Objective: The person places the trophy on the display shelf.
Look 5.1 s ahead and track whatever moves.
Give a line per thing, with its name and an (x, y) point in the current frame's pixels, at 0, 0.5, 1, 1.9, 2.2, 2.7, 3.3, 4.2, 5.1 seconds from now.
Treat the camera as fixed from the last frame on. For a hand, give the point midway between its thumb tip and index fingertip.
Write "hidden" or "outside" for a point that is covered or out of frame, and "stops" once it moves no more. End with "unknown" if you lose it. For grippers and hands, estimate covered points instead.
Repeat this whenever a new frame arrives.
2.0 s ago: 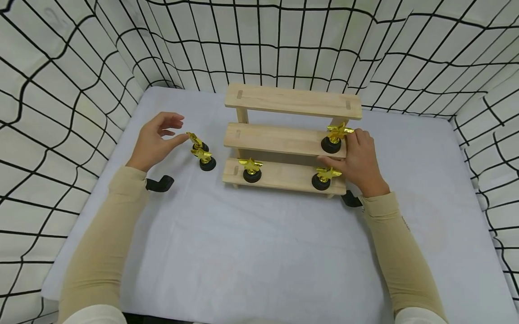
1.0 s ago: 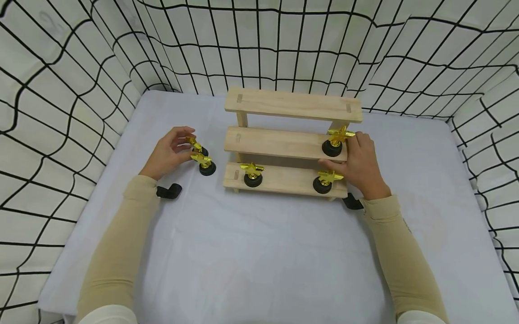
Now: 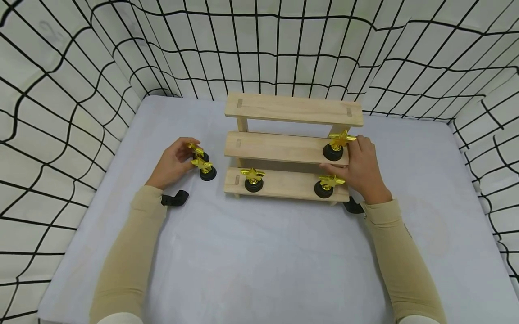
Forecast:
gold star trophy with black base: (198, 152) (198, 153) (198, 154) (196, 152) (193, 151) (188, 150) (184, 146) (189, 137) (205, 133)
left hand: (189, 153) (187, 153) (189, 155) (187, 153) (186, 152) (180, 151) (176, 147) (182, 138) (197, 134)

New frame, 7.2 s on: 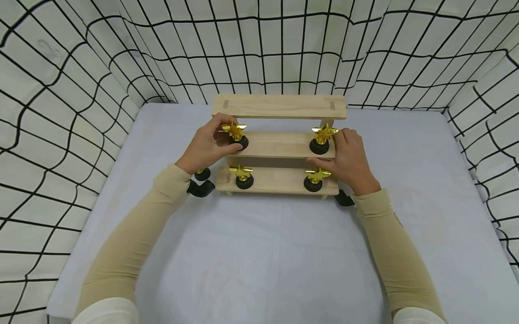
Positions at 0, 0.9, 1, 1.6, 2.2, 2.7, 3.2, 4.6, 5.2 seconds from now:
left hand: (230, 137) (227, 136) (224, 136) (203, 134) (190, 142) (188, 152) (192, 161) (194, 167) (190, 169)

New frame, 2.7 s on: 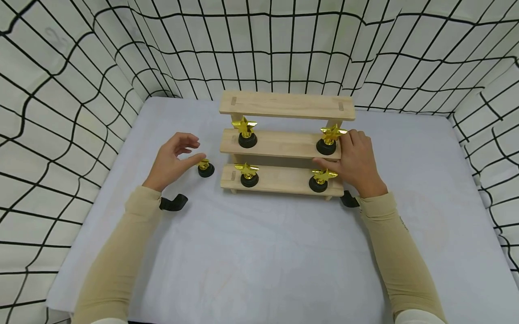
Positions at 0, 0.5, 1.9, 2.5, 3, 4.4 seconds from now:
left hand: (193, 148) (197, 157) (198, 164) (194, 166) stops

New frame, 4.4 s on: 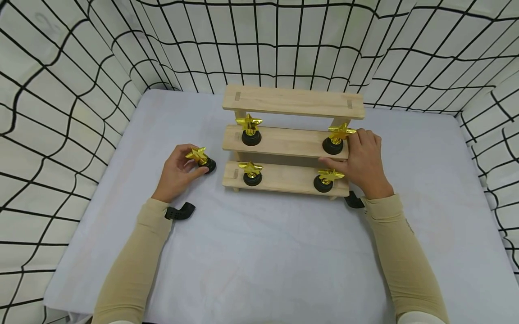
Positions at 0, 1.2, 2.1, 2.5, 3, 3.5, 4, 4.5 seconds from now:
gold star trophy with black base: (203, 160) (201, 156) (191, 137) (189, 128) (191, 119) (196, 109) (209, 101) (224, 95)
left hand: (195, 160) (193, 155) (182, 138) (179, 130) (182, 120) (187, 110) (200, 103) (215, 94)

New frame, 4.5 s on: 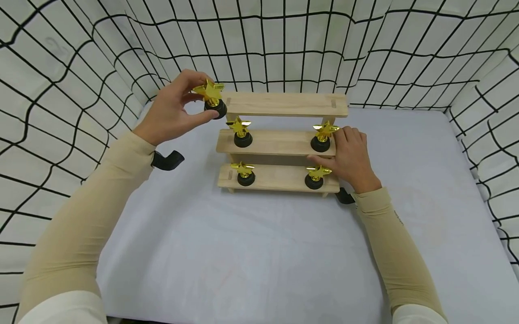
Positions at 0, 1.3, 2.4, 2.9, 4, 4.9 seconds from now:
gold star trophy with black base: (212, 100) (248, 91) (272, 91) (276, 90) stops
left hand: (205, 100) (241, 90) (265, 90) (269, 89) (271, 90) (259, 86)

